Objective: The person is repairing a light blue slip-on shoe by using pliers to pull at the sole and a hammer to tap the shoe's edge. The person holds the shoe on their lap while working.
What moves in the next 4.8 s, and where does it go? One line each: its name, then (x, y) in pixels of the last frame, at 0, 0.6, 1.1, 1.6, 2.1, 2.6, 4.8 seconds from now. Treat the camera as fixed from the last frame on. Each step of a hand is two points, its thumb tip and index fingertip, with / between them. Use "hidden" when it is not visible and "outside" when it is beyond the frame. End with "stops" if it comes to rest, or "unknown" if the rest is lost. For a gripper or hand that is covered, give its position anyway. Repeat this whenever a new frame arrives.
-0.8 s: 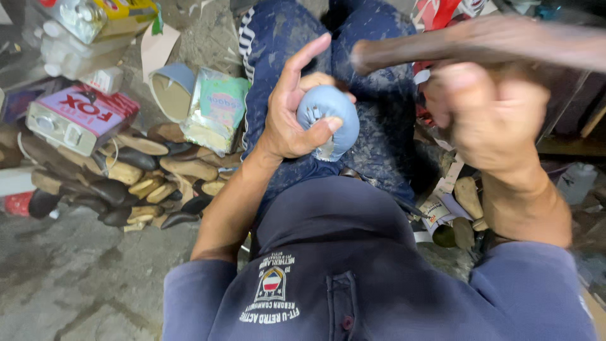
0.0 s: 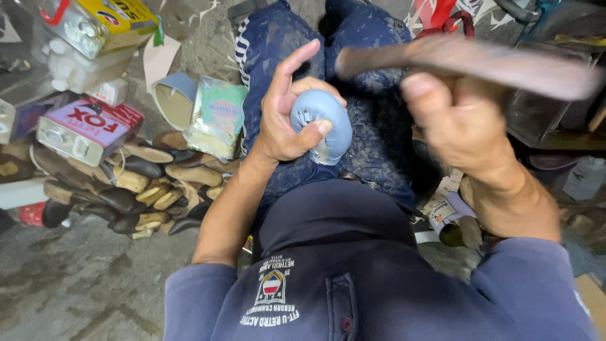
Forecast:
light blue slip-on shoe: (323, 125) (323, 119) (320, 120) (323, 120) (323, 118) (322, 120) (287, 188)
rusty metal hammer: (464, 64) (473, 85) (416, 106) (472, 99) (462, 94) (446, 111) (384, 147)
left hand: (332, 121)/(310, 43) (330, 119)/(310, 43) (327, 115)/(308, 39) (329, 117)/(309, 40) (331, 115)/(311, 40) (327, 114)/(309, 40) (265, 137)/(313, 101)
right hand: (413, 83)/(406, 74) (425, 107)/(415, 114) (391, 120)/(392, 106) (418, 112)/(408, 119) (420, 108)/(415, 113) (420, 122)/(409, 135) (349, 166)/(348, 158)

